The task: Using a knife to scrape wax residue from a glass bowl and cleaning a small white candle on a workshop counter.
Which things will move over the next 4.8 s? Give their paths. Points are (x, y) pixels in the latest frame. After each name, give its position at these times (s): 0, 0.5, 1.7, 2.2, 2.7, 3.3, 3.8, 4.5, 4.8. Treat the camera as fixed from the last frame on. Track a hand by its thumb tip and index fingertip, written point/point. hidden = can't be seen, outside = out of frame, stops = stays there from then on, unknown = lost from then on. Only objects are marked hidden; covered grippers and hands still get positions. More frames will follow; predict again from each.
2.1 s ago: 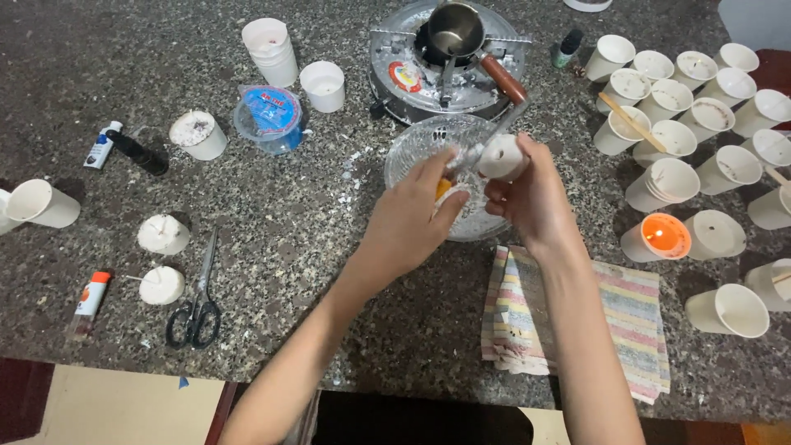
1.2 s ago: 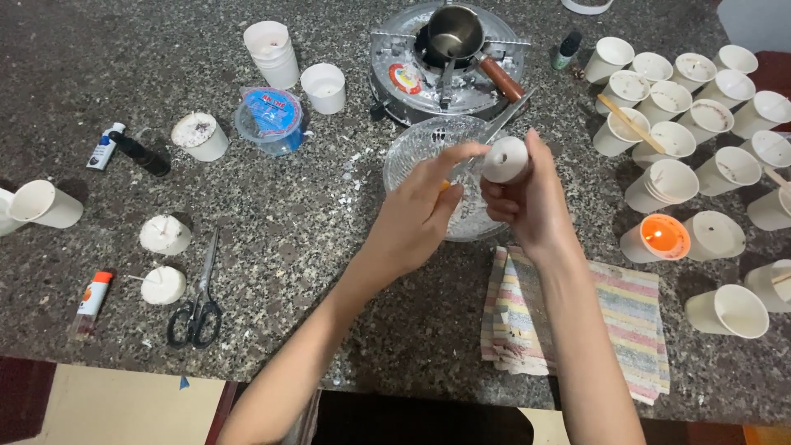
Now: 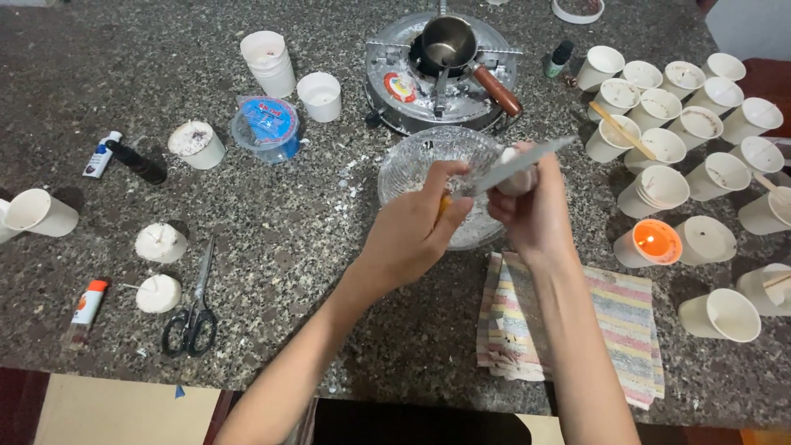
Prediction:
knife with yellow handle: (480, 185) (488, 197) (484, 195) (458, 169) (481, 192) (470, 168) (469, 173) (474, 175) (460, 161)
small white candle: (515, 172) (517, 168) (525, 165) (479, 187) (518, 170) (478, 195) (508, 145) (485, 176) (477, 190)
left hand: (468, 200)/(467, 177) (477, 209)/(468, 195) (473, 209)/(464, 193) (447, 183)/(438, 169) (473, 203)/(462, 186) (456, 184)/(447, 167) (459, 187)/(448, 172) (463, 188)/(450, 173) (444, 174)/(436, 162)
right hand: (517, 142)/(499, 167) (530, 142)/(502, 162) (541, 144)/(520, 158) (490, 164)/(480, 179) (533, 147)/(514, 163) (473, 175)/(472, 190) (511, 117)/(499, 137) (481, 150)/(478, 168) (470, 166)/(471, 182)

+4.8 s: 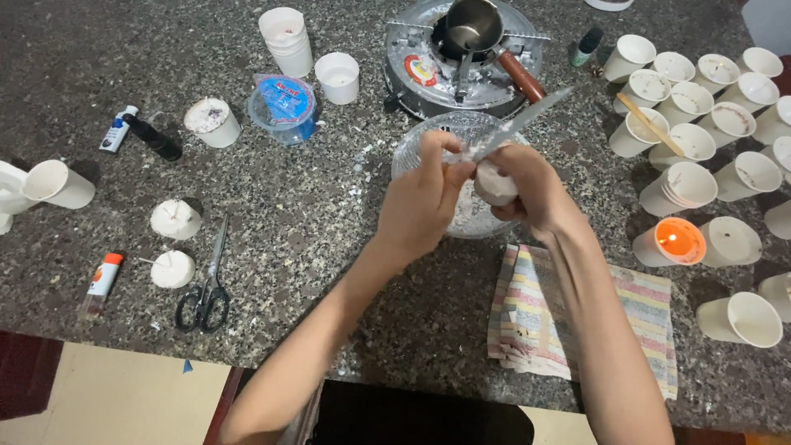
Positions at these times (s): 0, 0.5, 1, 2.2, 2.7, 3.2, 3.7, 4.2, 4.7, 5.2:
knife with yellow handle: (482, 151) (497, 175) (473, 157) (495, 165) (496, 166) (498, 169) (504, 180) (499, 171) (504, 181) (508, 184)
small white candle: (496, 182) (514, 139) (536, 134) (520, 164) (524, 164) (525, 162) (521, 157) (509, 168) (517, 159) (512, 169)
left hand: (465, 164)/(456, 151) (486, 185)/(473, 168) (464, 170)/(451, 157) (485, 180)/(472, 161) (484, 183)/(475, 162) (486, 185)/(476, 166) (493, 191)/(482, 169) (485, 186)/(473, 161) (492, 193)/(484, 164) (496, 197)/(495, 158)
right hand: (490, 157)/(491, 173) (526, 129)/(513, 129) (560, 121)/(532, 114) (523, 125)/(515, 144) (533, 134)/(524, 144) (532, 138)/(528, 152) (535, 131)/(530, 147) (518, 153)/(506, 160) (523, 137)/(526, 156) (508, 146)/(514, 166)

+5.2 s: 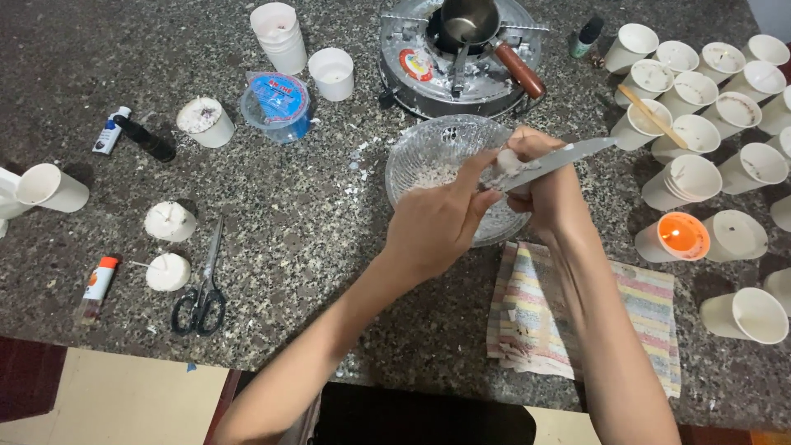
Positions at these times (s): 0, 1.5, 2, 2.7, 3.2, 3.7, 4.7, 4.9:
knife with yellow handle: (506, 182) (490, 149) (503, 168) (489, 162) (496, 171) (483, 155) (500, 173) (501, 168)
small white candle: (510, 166) (503, 167) (510, 137) (530, 144) (527, 139) (499, 172) (505, 153) (498, 156)
left hand: (493, 195)/(493, 155) (473, 153)/(481, 167) (487, 181)/(477, 130) (479, 179)/(469, 136) (483, 185)/(476, 136) (472, 170)/(466, 126) (489, 184)/(488, 145) (488, 183)/(484, 149)
right hand: (506, 143)/(512, 163) (510, 137)/(501, 158) (526, 115)/(501, 140) (544, 113)/(512, 133) (548, 115)/(513, 134) (497, 148)/(491, 167) (510, 134)/(504, 153) (502, 141)/(501, 158)

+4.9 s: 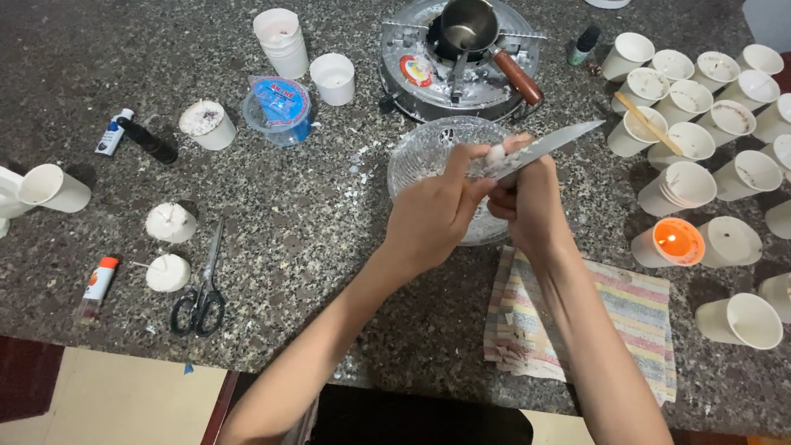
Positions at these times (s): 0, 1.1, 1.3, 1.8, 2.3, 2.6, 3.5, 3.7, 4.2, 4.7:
knife with yellow handle: (501, 171) (463, 159) (467, 161) (472, 162) (477, 160) (486, 167) (499, 179) (499, 178) (498, 169) (491, 156)
small white candle: (498, 159) (508, 176) (509, 173) (512, 168) (509, 154) (508, 143) (526, 145) (528, 148) (516, 160) (503, 168)
left hand: (488, 185)/(484, 152) (477, 175)/(472, 160) (485, 185)/(487, 184) (474, 180)/(472, 161) (467, 163)/(471, 134) (480, 176)/(491, 138) (489, 190)/(497, 143) (489, 189)/(502, 145) (484, 180)/(496, 149) (476, 173)/(475, 162)
right hand: (502, 144)/(501, 161) (510, 153)/(508, 174) (511, 148)/(508, 168) (512, 141)/(512, 161) (515, 147)/(509, 146) (523, 114)/(482, 144) (559, 112)/(505, 147) (553, 115)/(505, 152) (531, 137)/(500, 165) (508, 146)/(483, 172)

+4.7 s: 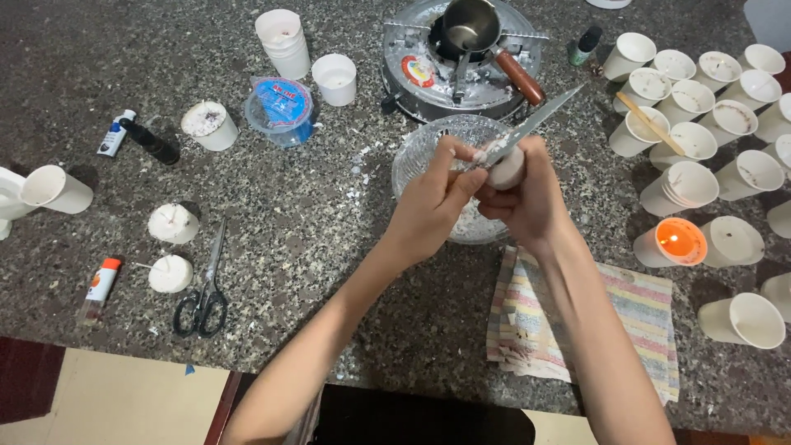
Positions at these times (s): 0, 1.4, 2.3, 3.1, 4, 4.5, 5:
knife with yellow handle: (492, 155) (489, 153) (498, 158) (504, 164) (497, 166) (506, 188) (494, 160)
left hand: (477, 171)/(476, 161) (476, 164)/(482, 156) (490, 174)/(504, 138) (493, 180)/(492, 157) (482, 180)/(489, 161) (493, 199)/(499, 158) (479, 174)/(482, 166)
right hand: (509, 145)/(484, 171) (508, 143)/(489, 171) (516, 132)/(497, 161) (502, 141)/(493, 163) (495, 146)/(494, 175) (508, 133)/(507, 170) (485, 154)/(481, 182)

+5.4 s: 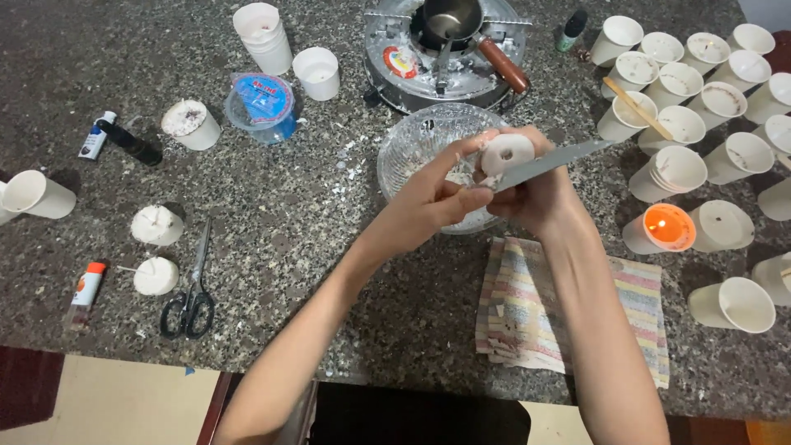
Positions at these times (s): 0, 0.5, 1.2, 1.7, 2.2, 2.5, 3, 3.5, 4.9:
knife with yellow handle: (503, 180) (487, 147) (506, 174) (503, 161) (489, 143) (500, 175) (487, 149) (446, 170) (420, 166)
small white candle: (508, 157) (489, 165) (503, 157) (495, 164) (488, 162) (518, 144) (506, 158) (504, 144) (523, 132)
left hand: (492, 196)/(493, 139) (477, 169)/(485, 140) (488, 189)/(490, 134) (484, 175)/(486, 145) (473, 157)/(481, 147) (498, 187)/(501, 124) (473, 168)/(483, 143) (466, 182)/(441, 150) (429, 180)/(410, 162)
right hand: (502, 122)/(483, 145) (489, 138)/(470, 159) (509, 118)/(484, 148) (493, 125)/(479, 156) (487, 134)/(473, 164) (533, 110)/(485, 138) (497, 127)/(484, 149) (515, 114)/(492, 144) (538, 97)/(503, 140)

